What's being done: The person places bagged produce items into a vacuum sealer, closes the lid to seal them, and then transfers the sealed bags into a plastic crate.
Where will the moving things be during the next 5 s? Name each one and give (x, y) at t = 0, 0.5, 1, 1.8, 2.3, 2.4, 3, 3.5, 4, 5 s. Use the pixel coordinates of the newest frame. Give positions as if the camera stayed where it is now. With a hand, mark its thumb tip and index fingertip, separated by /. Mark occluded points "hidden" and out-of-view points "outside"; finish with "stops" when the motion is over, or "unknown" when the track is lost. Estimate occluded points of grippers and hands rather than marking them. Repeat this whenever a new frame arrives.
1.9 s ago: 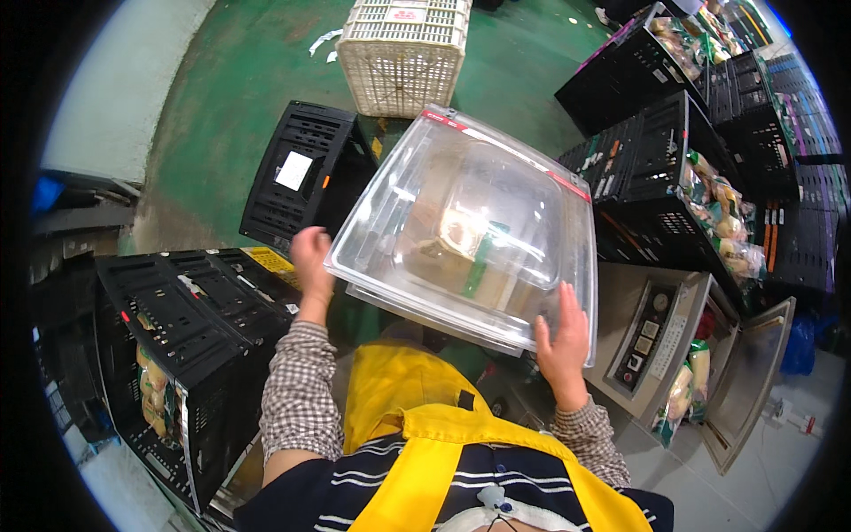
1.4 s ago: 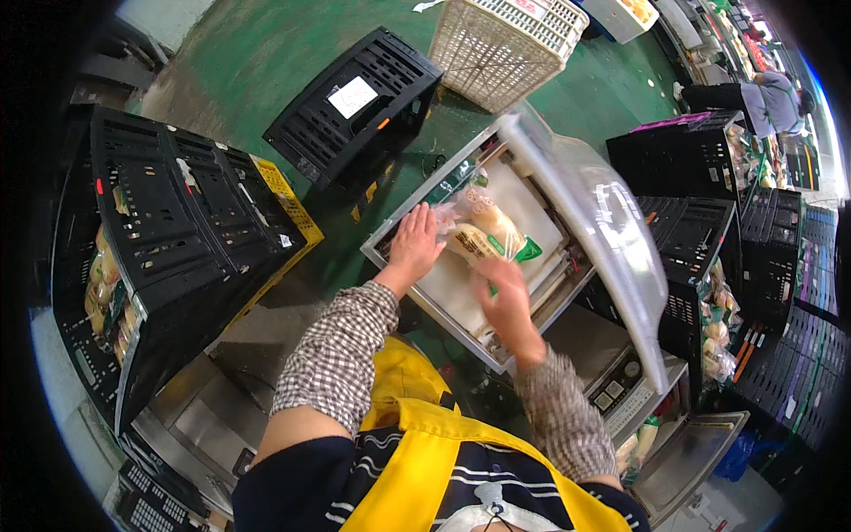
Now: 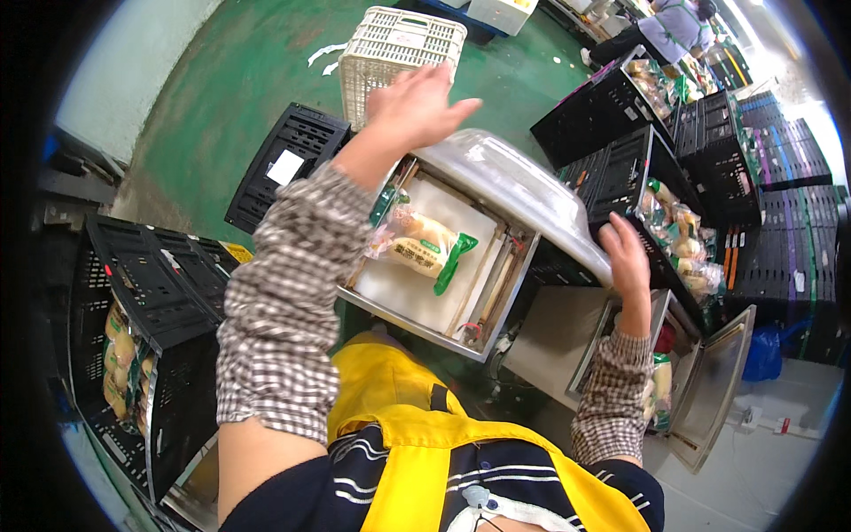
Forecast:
clear domed vacuum sealer lid: (512, 193) (447, 245) (446, 244) (448, 245) (450, 242) (449, 242) (447, 243) (453, 242) (454, 238) (494, 288)
left hand: (473, 113)/(439, 74) (337, 241)/(325, 250) (339, 246)/(333, 263) (342, 248)/(337, 264) (346, 250)/(339, 263) (342, 250)/(336, 261) (356, 250)/(367, 270) (360, 257)/(365, 278) (360, 258)/(363, 280) (350, 226)/(340, 243)
right hand: (602, 238)/(618, 211) (457, 342)/(487, 317) (450, 344)/(481, 321) (450, 344)/(479, 323) (452, 270)/(441, 283) (453, 266)/(438, 281) (452, 264)/(436, 280) (449, 268)/(432, 285) (446, 268)/(430, 287) (495, 415)/(490, 419)

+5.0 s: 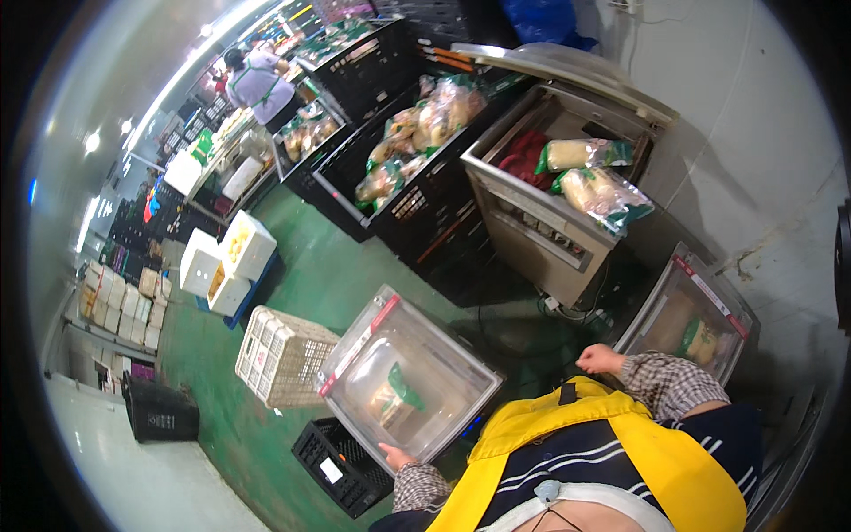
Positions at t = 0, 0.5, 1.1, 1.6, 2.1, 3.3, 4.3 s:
green-trimmed bag of lotus root: hidden (398, 173) (410, 166) (433, 91) (619, 192) (656, 342) (680, 357)
sealed bag of lotus root: hidden (694, 374) (694, 374) (694, 374) (694, 374) (690, 386) (747, 448)
left hand: (380, 443)/(397, 450) (390, 250)/(367, 254) (404, 169)/(400, 173) (431, 95)/(425, 101) (590, 197)/(592, 173) (638, 327)/(640, 325) (673, 335)/(671, 337)
right hand: (577, 364)/(582, 368) (607, 355)/(603, 354) (593, 295)/(591, 295) (501, 168)/(509, 131) (598, 222)/(617, 204) (657, 396)/(667, 405) (728, 438)/(728, 455)

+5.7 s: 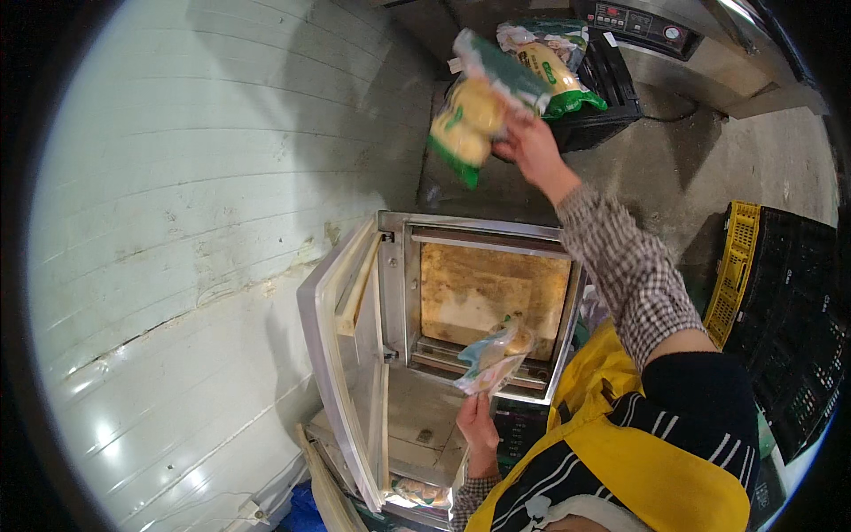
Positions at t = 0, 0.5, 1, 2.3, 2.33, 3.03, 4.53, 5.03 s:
green-trimmed bag of lotus root: (496, 356) (483, 311) (471, 298) (481, 289) (481, 289) (474, 291) stops
clear sealer lid with yellow sticker: (346, 359) (346, 359) (346, 359) (346, 359) (346, 359) (346, 359) (478, 311) (459, 320)
sealed bag of lotus root pieces: (479, 109) (497, 100) stops
left hand: (481, 394)/(488, 399) (457, 330)/(462, 333) (432, 293)/(436, 287) (440, 234)/(444, 244) (437, 235)/(442, 244) (337, 470)/(298, 465) (571, 354)/(517, 350) (567, 350)/(516, 345)
right hand: (504, 122)/(500, 111) (526, 209)/(515, 212) (507, 278)/(510, 277) (520, 263)/(515, 264) (520, 263)/(515, 263) (532, 279)/(532, 281) (531, 230)/(552, 223) (523, 226)/(539, 223)

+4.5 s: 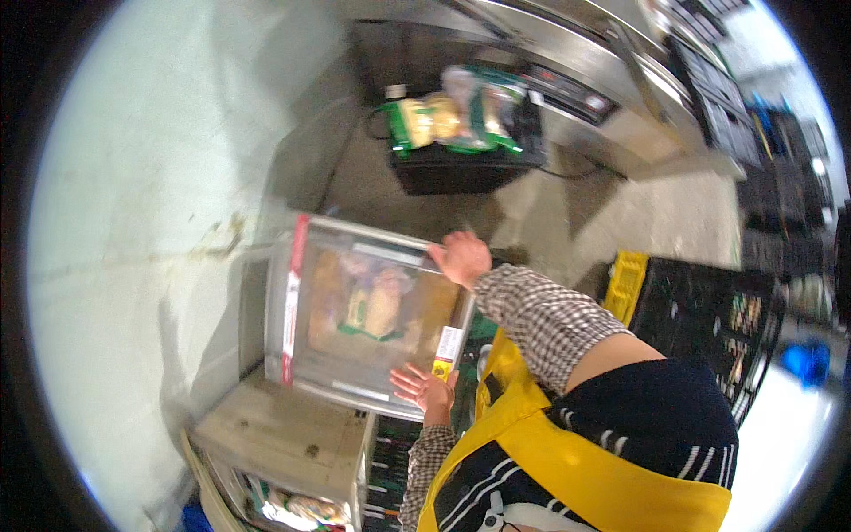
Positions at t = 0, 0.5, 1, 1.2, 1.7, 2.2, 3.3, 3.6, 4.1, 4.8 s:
clear sealer lid with yellow sticker: (372, 317) (353, 322) (354, 300) (358, 303) (355, 311) (354, 310) (368, 330) (376, 340) (372, 333) (355, 307)
left hand: (456, 371)/(403, 365) (453, 365)/(403, 358) (531, 329)/(523, 334) (555, 340)/(554, 335) (648, 402)/(645, 416) (663, 308)/(660, 301) (666, 307)/(664, 298) (656, 315)/(658, 308) (669, 307)/(669, 296) (652, 319)/(656, 314)
right hand: (431, 248)/(450, 246) (424, 244)/(437, 245) (411, 223)/(430, 225) (404, 230)/(420, 226) (398, 250)/(408, 237) (400, 249)/(406, 233) (453, 250)/(436, 247) (463, 254)/(445, 250) (458, 255)/(438, 245) (404, 241)/(417, 230)

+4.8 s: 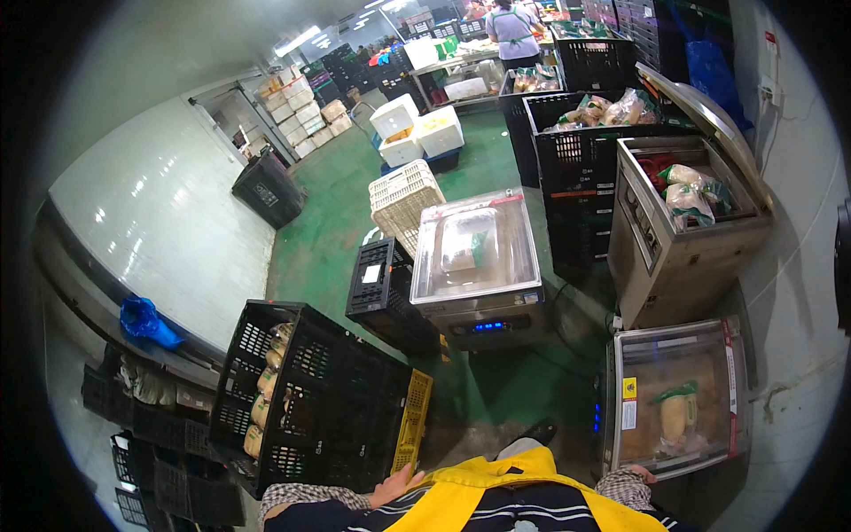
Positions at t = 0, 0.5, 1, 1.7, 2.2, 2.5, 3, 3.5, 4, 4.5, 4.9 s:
clear sealer lid with yellow sticker: (675, 399) (672, 403) (678, 399) (681, 400) (675, 402) (672, 410) (690, 373) (661, 227) (661, 227) hidden hidden
left hand: (424, 474)/(406, 468) (465, 415)/(447, 401) (481, 315)/(492, 342) (607, 259)/(642, 317) (595, 237)/(613, 274) (625, 206)/(633, 230) (663, 214)/(664, 232) (613, 224)/(612, 232) (540, 190)/(546, 196) (515, 209)/(516, 212) (537, 206)/(536, 208)
right hand: (648, 466)/(635, 476) (647, 482)/(624, 487) (648, 484)/(626, 488) (650, 479)/(628, 482) (644, 486)/(628, 498) (635, 496)/(620, 514) (646, 417)/(661, 426) (578, 233)/(582, 236) (520, 210)/(528, 209) (616, 122)/(623, 124) (616, 96)/(619, 101)

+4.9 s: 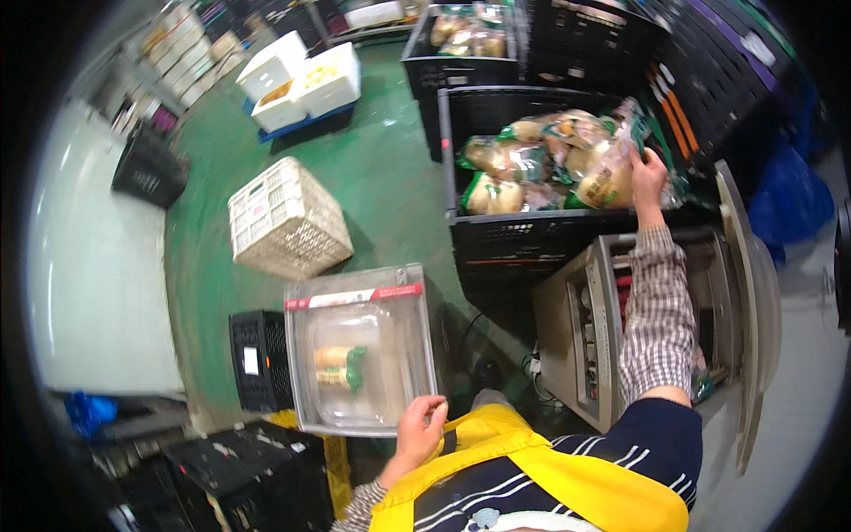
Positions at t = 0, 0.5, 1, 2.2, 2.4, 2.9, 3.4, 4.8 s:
green-trimmed bag of lotus root: (338, 368) (338, 368) (338, 368) (337, 368) (358, 358) (354, 358) (166, 441) (222, 486)
green-trimmed bag of lotus root: (612, 166) (352, 445) (273, 500) (309, 502) (306, 504) (299, 494) (285, 508) (310, 511)
left hand: (443, 407)/(441, 402) (398, 462)/(362, 437) (289, 506)/(289, 508) (314, 526)/(314, 529) (313, 527)/(315, 531) (314, 519)/(317, 522) (304, 520)/(310, 522) (321, 513)/(325, 516)
right hand: (633, 147)/(633, 156) (368, 459)/(374, 462) (292, 504)/(289, 500) (356, 367)/(350, 351) (366, 349)/(365, 326) (362, 359)/(367, 344) (167, 445)/(167, 431) (230, 486)/(213, 472)

